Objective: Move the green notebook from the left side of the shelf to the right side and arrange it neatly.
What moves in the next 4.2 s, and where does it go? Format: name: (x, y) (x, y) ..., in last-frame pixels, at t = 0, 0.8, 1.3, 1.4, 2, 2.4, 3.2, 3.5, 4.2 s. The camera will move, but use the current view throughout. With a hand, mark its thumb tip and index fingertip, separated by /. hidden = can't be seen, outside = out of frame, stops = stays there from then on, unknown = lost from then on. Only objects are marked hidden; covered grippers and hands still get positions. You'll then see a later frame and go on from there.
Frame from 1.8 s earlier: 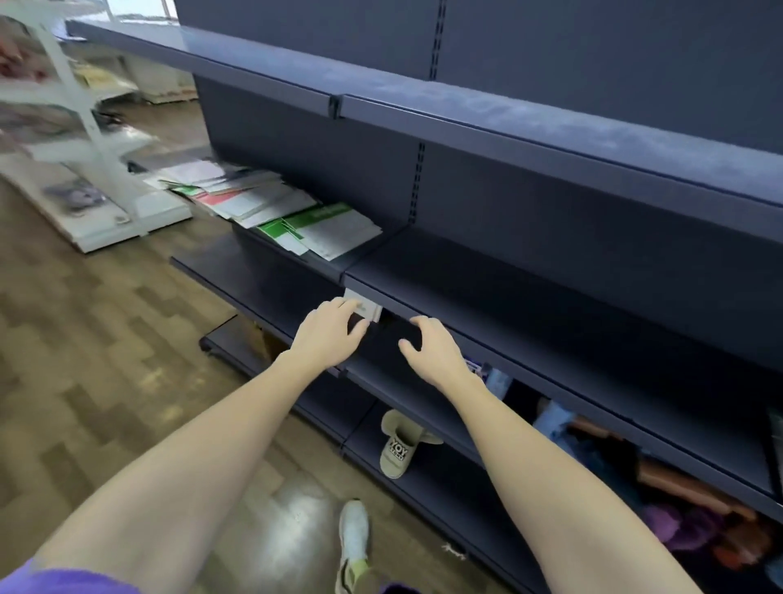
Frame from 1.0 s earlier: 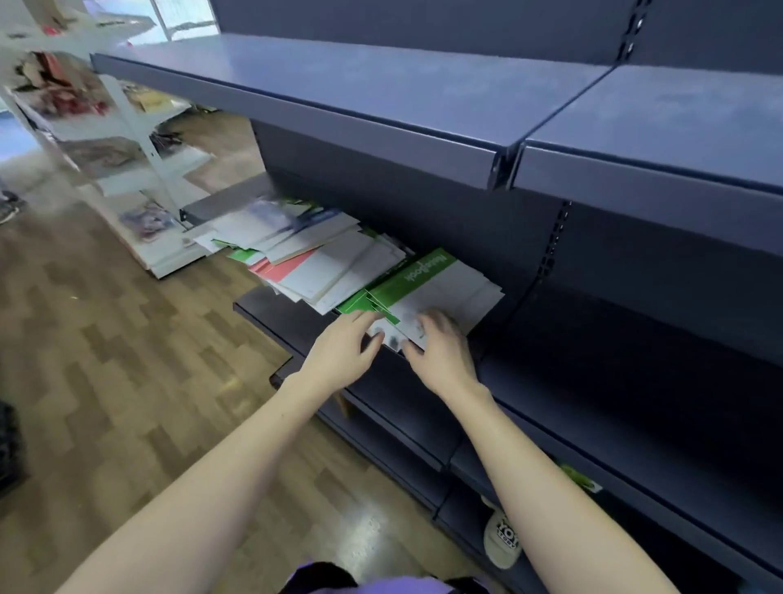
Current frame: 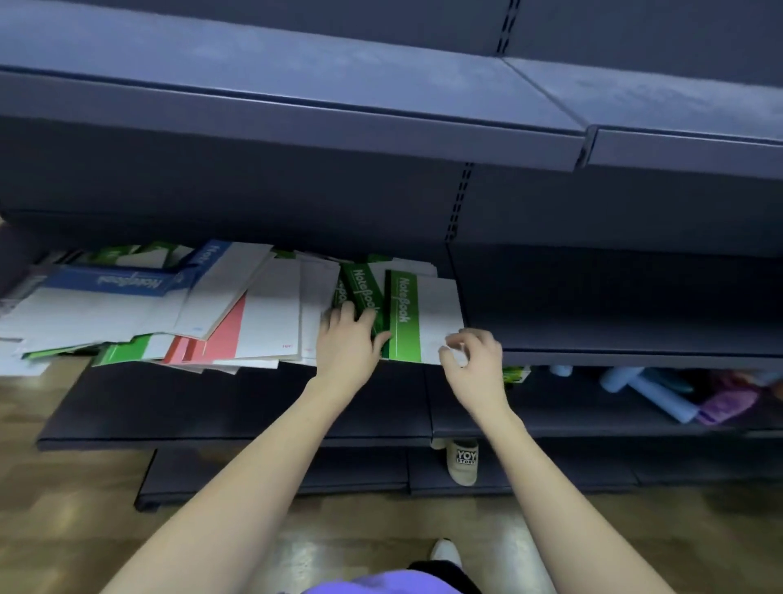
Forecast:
green and white notebook: (423, 318) (429, 347) (462, 373) (469, 381) (653, 477) outside outside outside outside
green and white notebook: (371, 290) (396, 299) (413, 330) (416, 335) (606, 397) (781, 455) outside outside outside
left hand: (385, 333)/(365, 324) (368, 340)/(359, 323) (381, 349)/(389, 313) (386, 348)/(392, 315) (568, 404)/(579, 380) (741, 459)/(752, 441) outside outside outside
right hand: (446, 353)/(449, 342) (451, 384)/(466, 369) (487, 409)/(490, 385) (494, 419)/(497, 395) (680, 531)/(676, 501) outside outside outside outside

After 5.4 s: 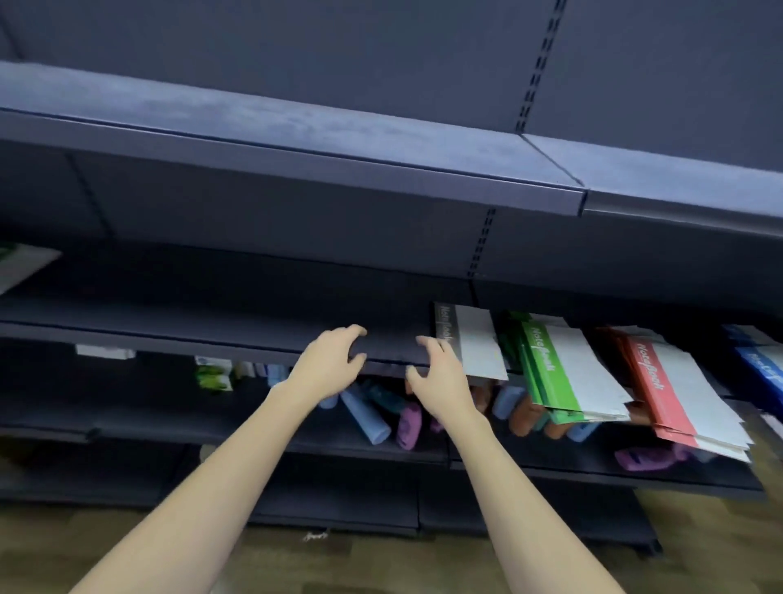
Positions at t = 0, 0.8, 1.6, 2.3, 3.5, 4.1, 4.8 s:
green and white notebook: (22, 263) (22, 263) (22, 263) (45, 285) (20, 303) (41, 312) (180, 406)
green and white notebook: hidden hidden hidden outside outside outside (51, 360)
left hand: (362, 353)/(364, 329) outside outside outside outside outside outside/(10, 357)
right hand: (411, 366)/(417, 337) outside/(9, 354) outside outside outside outside (118, 460)/(139, 433)

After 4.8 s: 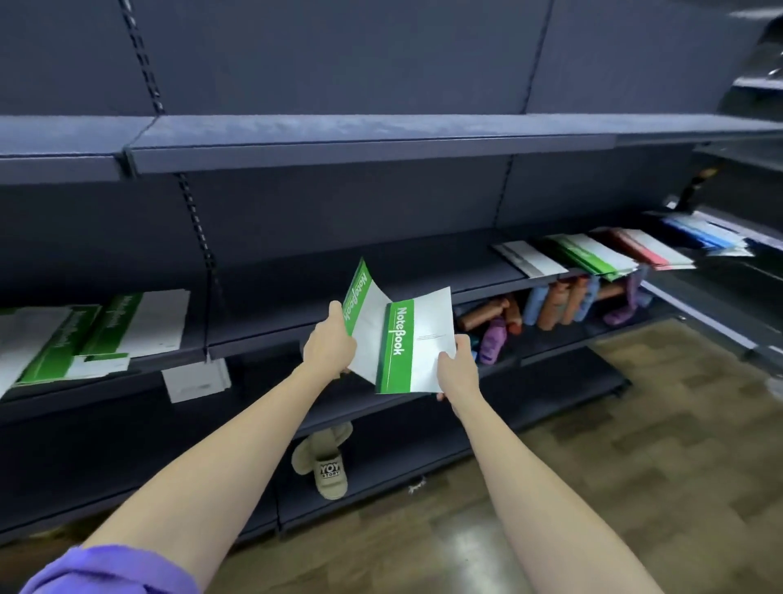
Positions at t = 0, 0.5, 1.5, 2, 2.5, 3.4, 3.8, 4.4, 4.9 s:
green and white notebook: (416, 343) (519, 330) (606, 262) (598, 252) hidden hidden hidden hidden hidden
green and white notebook: (366, 318) (469, 310) (559, 244) (566, 235) (595, 251) stops
left hand: (336, 339)/(340, 324) (447, 319)/(449, 309) (545, 245)/(546, 235) (557, 239)/(553, 227) (588, 250)/(577, 246) (540, 263)/(526, 255) (456, 303)/(435, 296) (299, 385)/(271, 375) (140, 377)/(114, 369)
right hand: (447, 359)/(443, 344) (553, 348)/(545, 331) (637, 274)/(632, 256) (622, 254)/(614, 250) (621, 253)/(612, 257) (566, 258)/(552, 249) (478, 293)/(461, 277) (338, 359)/(319, 345) (191, 352)/(176, 342)

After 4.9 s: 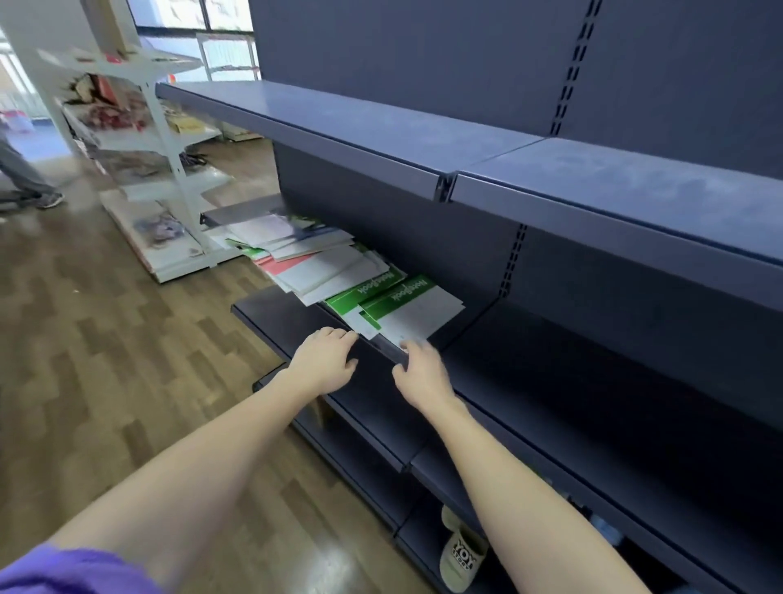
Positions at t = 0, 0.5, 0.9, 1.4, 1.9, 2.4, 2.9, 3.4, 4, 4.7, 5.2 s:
green and white notebook: (411, 310) (411, 310) (404, 311) (385, 308) (393, 330) (401, 332) (408, 335) (513, 428) outside outside outside
green and white notebook: hidden hidden (427, 308) (407, 318) (420, 345) (413, 351) (421, 372) (561, 522) outside outside hidden
left hand: (357, 357)/(354, 336) (363, 321)/(370, 302) (375, 326)/(381, 305) (350, 323)/(360, 309) (343, 336)/(359, 336) (360, 338)/(355, 294) (352, 311)/(380, 296) (441, 396)/(469, 386) outside outside outside
right hand: (403, 366)/(404, 347) (390, 330)/(396, 324) (406, 336)/(418, 328) (378, 335)/(409, 349) (408, 369)/(441, 376) (393, 372)/(408, 363) (417, 405)/(430, 387) outside/(579, 563) outside outside unknown

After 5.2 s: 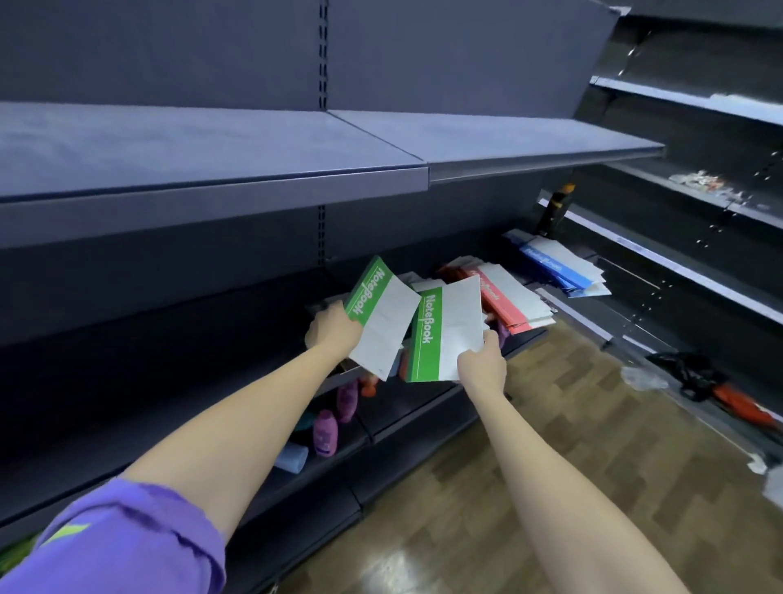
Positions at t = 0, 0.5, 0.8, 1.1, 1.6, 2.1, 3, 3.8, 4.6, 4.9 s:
green and white notebook: (382, 317) (385, 302) (422, 314) (434, 313) (441, 307) stops
green and white notebook: (445, 331) (442, 314) hidden hidden hidden hidden hidden hidden hidden hidden
left hand: (350, 320)/(350, 313) (373, 301)/(366, 305) (403, 315)/(396, 319) (425, 331)/(422, 336) (375, 359)/(358, 330) (146, 567)/(120, 535) outside unknown
right hand: (473, 361)/(477, 336) (469, 316)/(466, 315) (465, 315)/(459, 312) (467, 318)/(460, 315) (417, 347)/(406, 325) (210, 527)/(195, 470) outside outside outside outside

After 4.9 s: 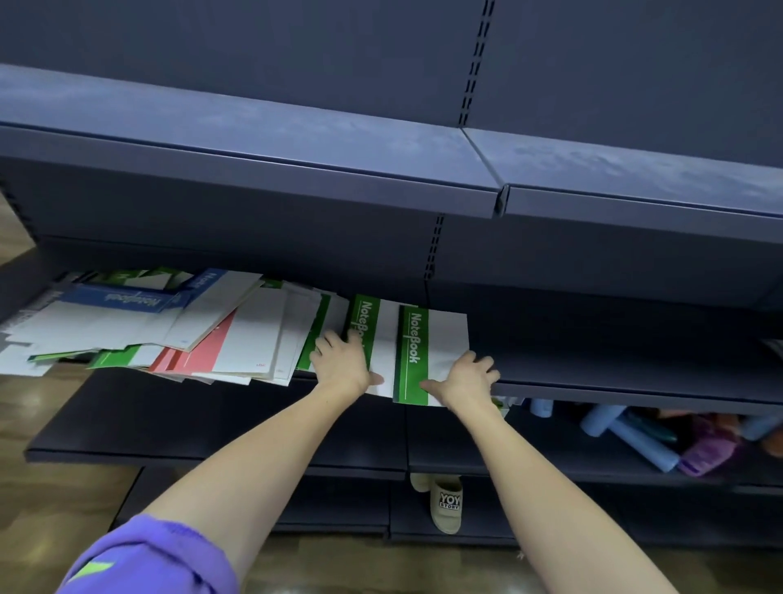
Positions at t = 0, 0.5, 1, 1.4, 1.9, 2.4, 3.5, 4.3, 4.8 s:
green and white notebook: (432, 355) (427, 362) (426, 387) (486, 404) (625, 435) outside outside outside hidden
green and white notebook: (373, 343) (376, 345) (375, 365) (418, 374) (561, 407) outside outside outside outside
left hand: (382, 380)/(348, 338) (370, 374)/(351, 325) (350, 381)/(351, 361) (386, 384)/(393, 367) (526, 413)/(529, 399) (752, 475)/(754, 458) outside outside outside
right hand: (422, 381)/(471, 359) (432, 386)/(466, 373) (457, 415)/(464, 405) (513, 434)/(520, 421) (658, 478)/(662, 459) outside outside outside outside

